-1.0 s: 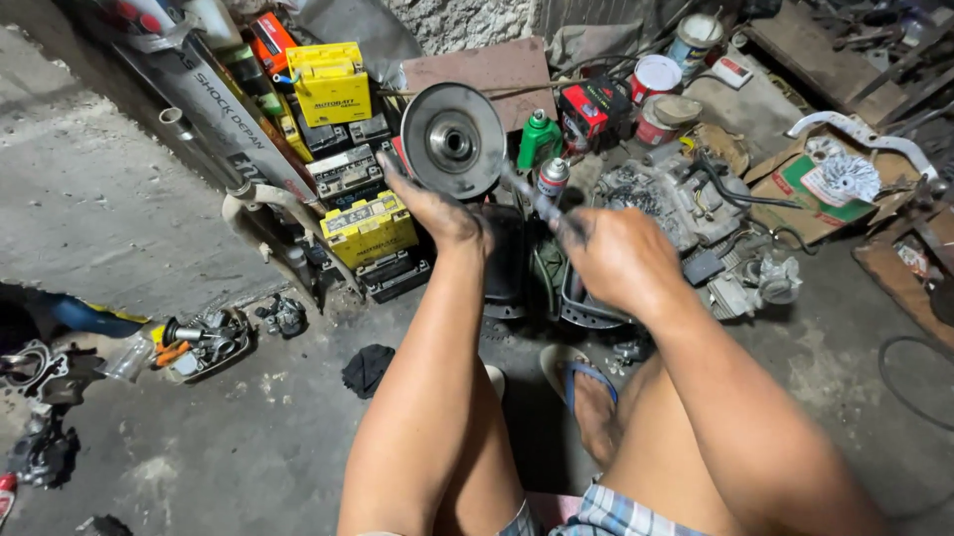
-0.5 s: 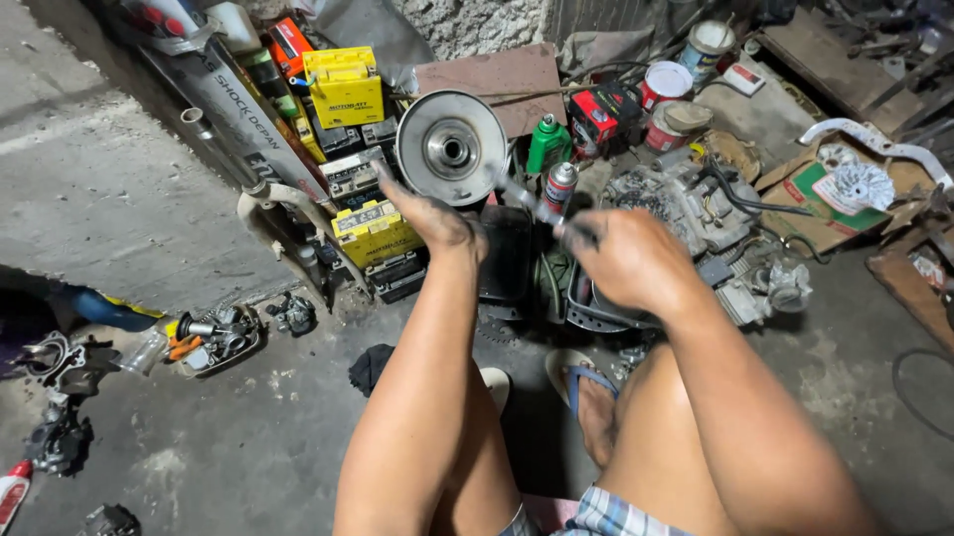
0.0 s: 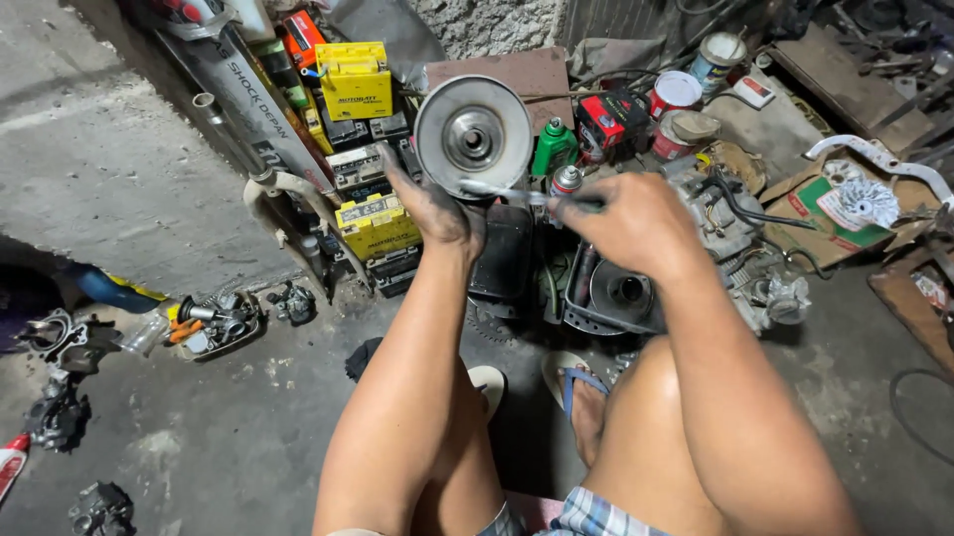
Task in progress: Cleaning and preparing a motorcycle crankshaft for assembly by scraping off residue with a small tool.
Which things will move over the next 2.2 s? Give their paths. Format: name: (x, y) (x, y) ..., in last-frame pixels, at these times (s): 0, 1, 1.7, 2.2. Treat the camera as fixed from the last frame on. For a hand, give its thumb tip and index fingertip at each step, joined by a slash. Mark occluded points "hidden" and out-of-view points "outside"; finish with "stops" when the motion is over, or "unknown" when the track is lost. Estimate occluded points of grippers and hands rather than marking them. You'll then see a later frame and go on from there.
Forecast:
round metal pulley disc: (473, 137) (486, 138) (487, 135) (513, 142)
small cleaning brush: (526, 197) (571, 189) (549, 196) (530, 161)
left hand: (379, 151)/(431, 117) (379, 144)/(457, 119) (380, 151)/(455, 121) (408, 153)/(478, 122)
right hand: (572, 215)/(580, 209) (616, 208)/(632, 202) (585, 211)/(598, 221) (562, 185)/(565, 183)

